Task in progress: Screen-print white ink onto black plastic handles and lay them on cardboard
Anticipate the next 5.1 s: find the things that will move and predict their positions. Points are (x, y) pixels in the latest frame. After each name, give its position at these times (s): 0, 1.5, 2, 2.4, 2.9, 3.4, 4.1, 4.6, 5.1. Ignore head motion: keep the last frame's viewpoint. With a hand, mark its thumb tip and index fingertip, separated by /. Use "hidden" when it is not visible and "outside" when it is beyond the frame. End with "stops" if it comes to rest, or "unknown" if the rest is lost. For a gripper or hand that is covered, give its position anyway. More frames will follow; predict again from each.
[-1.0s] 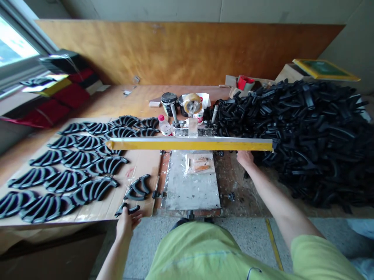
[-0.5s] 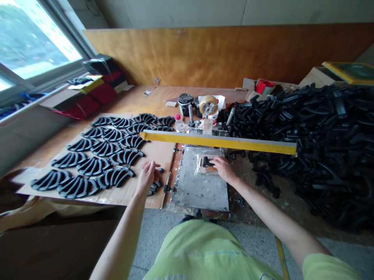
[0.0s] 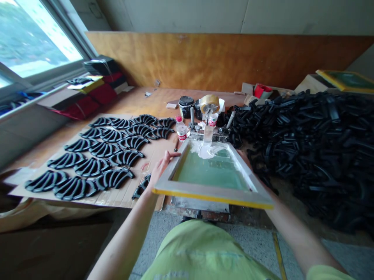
yellow-edged screen printing frame: (209, 171) (209, 173) (225, 138) stops
bunch of black plastic handles: (142, 187) (142, 187) (142, 187) (142, 187) (144, 188) (149, 177) (159, 147) (155, 145) (157, 145)
curved black plastic handle: hidden hidden (207, 164) (154, 196) hidden hidden hidden hidden hidden
left hand: (171, 154)/(180, 156) (173, 157)/(178, 157) (185, 158)/(189, 161) (151, 191)/(155, 197) (140, 203)/(143, 208) (146, 187)/(146, 191) (155, 155)/(155, 157) (153, 152)/(152, 153) (151, 165)/(150, 165)
right hand: (231, 155)/(228, 152) (224, 135)/(222, 128) (213, 168)/(211, 167) (157, 199)/(156, 199) (154, 185)/(156, 180) (159, 180)/(161, 176) (166, 152)/(170, 150) (162, 151)/(166, 148) (190, 157)/(188, 155)

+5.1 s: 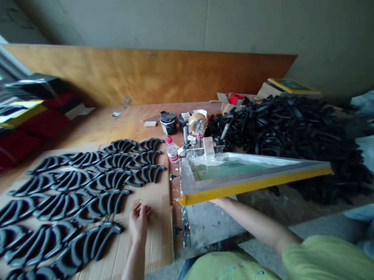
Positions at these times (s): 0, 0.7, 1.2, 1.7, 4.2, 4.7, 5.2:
yellow-edged screen printing frame: (243, 173) (243, 173) (243, 173) (238, 198) (205, 158) (215, 157) (215, 199)
curved black plastic handle: hidden (253, 182) (221, 188) hidden hidden hidden hidden
curved black plastic handle: hidden hidden (258, 189) hidden (254, 185) (218, 186) hidden
left hand: (144, 205)/(142, 203) (167, 211)/(164, 209) (177, 191)/(172, 187) (184, 194)/(188, 191) unknown
right hand: (192, 181)/(189, 178) (253, 181)/(251, 177) (219, 186)/(211, 185) unknown

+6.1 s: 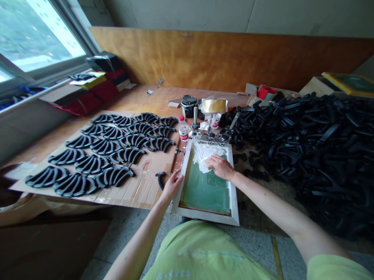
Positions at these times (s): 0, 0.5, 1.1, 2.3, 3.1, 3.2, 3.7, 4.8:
yellow-edged screen printing frame: (207, 183) (211, 179) (214, 148) (211, 174) (207, 183) (207, 182) (209, 181) (208, 147)
small wooden squeegee: (209, 163) (215, 135) (215, 135) (215, 135) (212, 167) (209, 165) (216, 136) (216, 136)
curved black plastic handle: hidden hidden (192, 180) hidden (155, 185) stops
left hand: (184, 176)/(182, 170) (177, 160)/(181, 160) (191, 177)/(197, 186) (174, 158)/(183, 160) (183, 177)/(182, 172) (183, 177)/(182, 172) (178, 166)/(181, 165) unknown
right hand: (214, 166)/(208, 166) (224, 138)/(222, 130) (205, 183)/(200, 179) (238, 157)/(235, 154) (213, 167)/(211, 168) (213, 165)/(208, 165) (221, 138)/(220, 128) (258, 176)/(253, 173)

